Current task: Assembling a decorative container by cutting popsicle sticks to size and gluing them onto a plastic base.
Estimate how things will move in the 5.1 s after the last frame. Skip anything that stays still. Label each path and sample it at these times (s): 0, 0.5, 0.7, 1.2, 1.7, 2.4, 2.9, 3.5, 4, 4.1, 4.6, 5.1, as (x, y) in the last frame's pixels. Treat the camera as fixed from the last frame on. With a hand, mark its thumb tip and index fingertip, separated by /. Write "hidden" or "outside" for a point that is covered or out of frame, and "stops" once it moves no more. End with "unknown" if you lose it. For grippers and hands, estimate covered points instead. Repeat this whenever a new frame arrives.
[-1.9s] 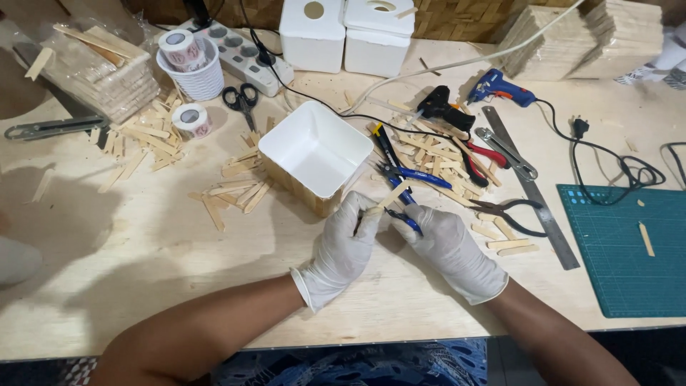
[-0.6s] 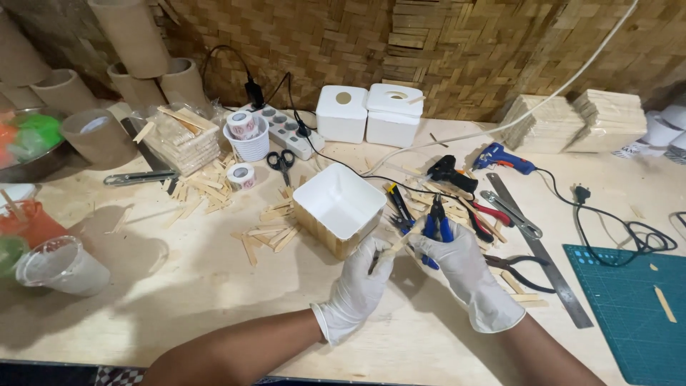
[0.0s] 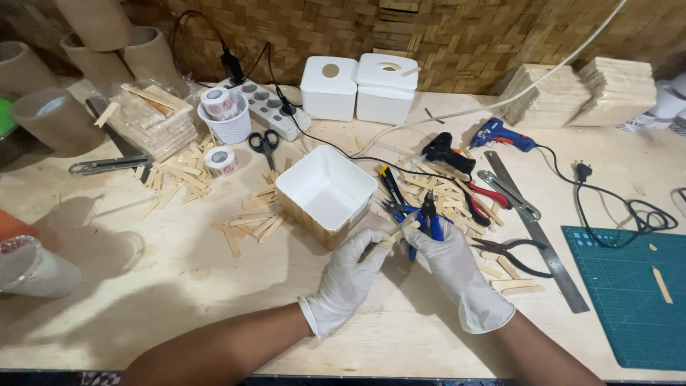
blue-handled cutting pliers: (430, 219) (433, 219) (432, 222) (431, 222) (431, 218) (445, 212) (455, 214) (449, 217) (428, 236) (426, 234) (407, 227) (406, 232)
wooden popsicle stick: (394, 237) (396, 239) (396, 241) (396, 243) (395, 234) (384, 245) (382, 233) (378, 225) (367, 222) (373, 224) (376, 224) (373, 234)
left hand: (387, 244)/(392, 247) (394, 245)/(391, 239) (395, 246)/(392, 241) (396, 245)/(395, 244) (391, 241)/(389, 240) (390, 242)/(394, 247) (381, 240)/(389, 241) (377, 235)/(385, 234) (369, 230)/(374, 231) (372, 232)/(378, 238) (379, 232)/(385, 228) (386, 242)/(393, 242)
right hand: (403, 224)/(401, 232) (400, 229)/(405, 230) (400, 231)/(406, 231) (401, 230)/(403, 238) (393, 233)/(405, 230) (412, 220)/(424, 226) (446, 224)/(461, 206) (442, 220)/(423, 207) (428, 237)/(407, 245) (426, 236)/(404, 246) (422, 239)/(413, 228) (414, 246)/(410, 234)

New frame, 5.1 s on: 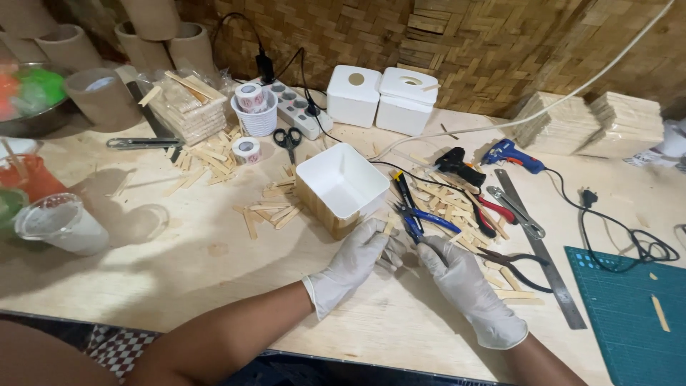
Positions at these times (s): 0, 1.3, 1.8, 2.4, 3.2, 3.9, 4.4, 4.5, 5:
blue-handled cutting pliers: (416, 234) (428, 246) (425, 248) (426, 250) (420, 249) (423, 246) (425, 253) stops
wooden popsicle stick: (387, 229) (396, 225) (397, 227) (397, 230) (397, 230) (400, 228) (401, 235) stops
right hand: (423, 248)/(420, 237) (422, 250)/(432, 244) (422, 253)/(429, 255) (416, 254)/(424, 253) (414, 253)/(417, 244) (418, 248)/(417, 255) (417, 252)/(423, 262) stops

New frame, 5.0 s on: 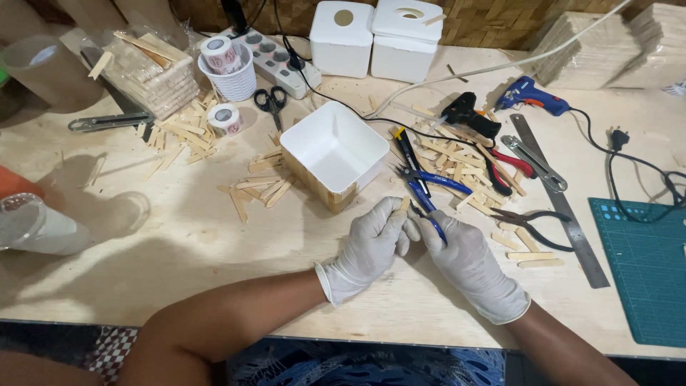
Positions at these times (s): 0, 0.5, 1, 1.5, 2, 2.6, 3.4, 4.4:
left hand: (402, 209)/(414, 219) (398, 207)/(407, 211) (395, 209)/(406, 213) (399, 211)/(411, 207) stops
right hand: (421, 219)/(427, 226) (421, 219)/(427, 213) (422, 225)/(429, 224) (417, 225)/(420, 210) (414, 222)/(419, 203) (420, 220)/(429, 217) stops

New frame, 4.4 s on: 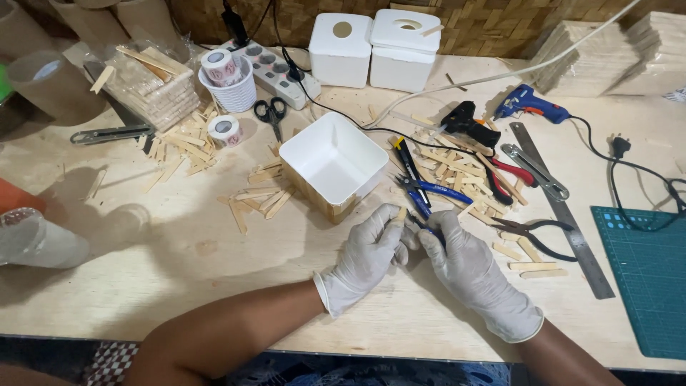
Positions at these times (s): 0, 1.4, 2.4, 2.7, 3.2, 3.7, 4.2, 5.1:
blue-handled cutting pliers: (427, 228) (425, 227) (425, 228) (429, 230) (429, 234) (432, 231) (438, 222) (467, 214)
left hand: (400, 221)/(411, 219) (401, 227)/(413, 224) (402, 224)/(413, 217) (400, 223)/(413, 214) (401, 221)/(413, 218) (400, 219)/(414, 217) (418, 233)/(417, 226) (404, 222)/(413, 226)
right hand: (422, 235)/(429, 229) (430, 230)/(423, 228) (427, 229)/(424, 227) (417, 238)/(426, 216) (421, 240)/(435, 235) (424, 238)/(437, 227) (432, 219)/(426, 219) (460, 213)/(441, 211)

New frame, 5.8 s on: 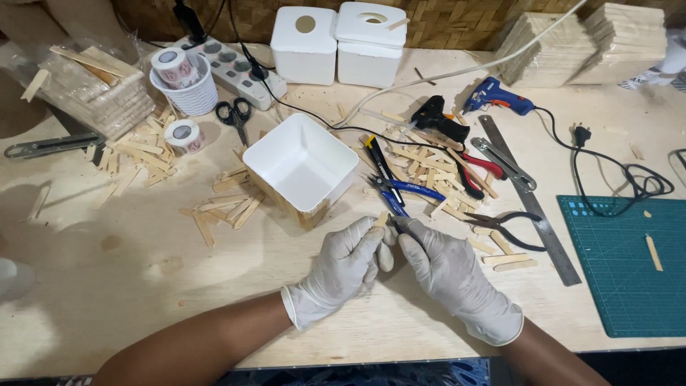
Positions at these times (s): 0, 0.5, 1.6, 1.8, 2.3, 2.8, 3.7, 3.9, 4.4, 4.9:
left hand: (381, 232)/(397, 241) (381, 227)/(383, 252) (379, 228)/(384, 247) (380, 229)/(382, 251) (375, 224)/(385, 241) (375, 225)/(380, 242) (377, 226)/(382, 242) stops
right hand: (400, 237)/(398, 221) (404, 243)/(403, 223) (401, 240)/(403, 228) (401, 238)/(405, 228) (399, 238)/(398, 226) (394, 240)/(409, 237) (398, 238)/(406, 232) (400, 238)/(405, 232) (399, 235)/(402, 232) (398, 236)/(392, 232)

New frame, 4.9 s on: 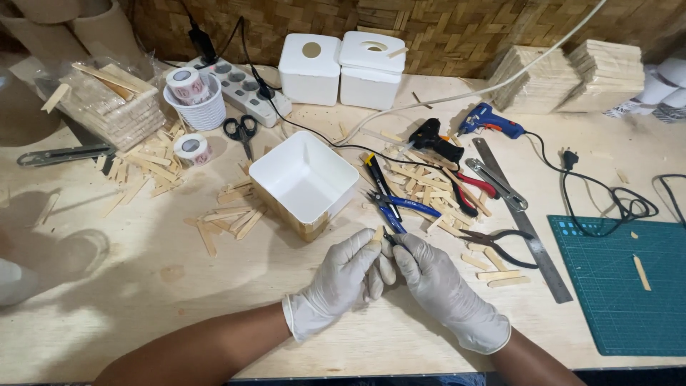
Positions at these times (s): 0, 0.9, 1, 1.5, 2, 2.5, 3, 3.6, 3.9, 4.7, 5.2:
blue-handled cutting pliers: (394, 242) (414, 227) (417, 226) (408, 235) (401, 244) (391, 246) (394, 247) stops
wooden popsicle stick: (377, 235) (372, 228) (371, 227) (368, 219) (374, 228) (371, 227) (369, 228) stops
left hand: (380, 244)/(383, 261) (374, 234)/(381, 248) (368, 224)/(377, 237) (373, 223)/(380, 233) (371, 231)/(381, 247) (371, 232)/(376, 244) (369, 236)/(370, 250) (369, 238)/(372, 252) (367, 237)/(374, 246) (371, 239)/(370, 255) (371, 240)/(370, 256)
right hand: (396, 252)/(390, 247) (412, 227)/(404, 232) (407, 230)/(403, 229) (407, 234)/(395, 224) (401, 251)/(405, 251) (399, 251)/(400, 259) (388, 258)/(397, 255) (393, 254)/(395, 260) (397, 254)/(400, 254) (393, 257)/(396, 248) (393, 258)/(401, 249)

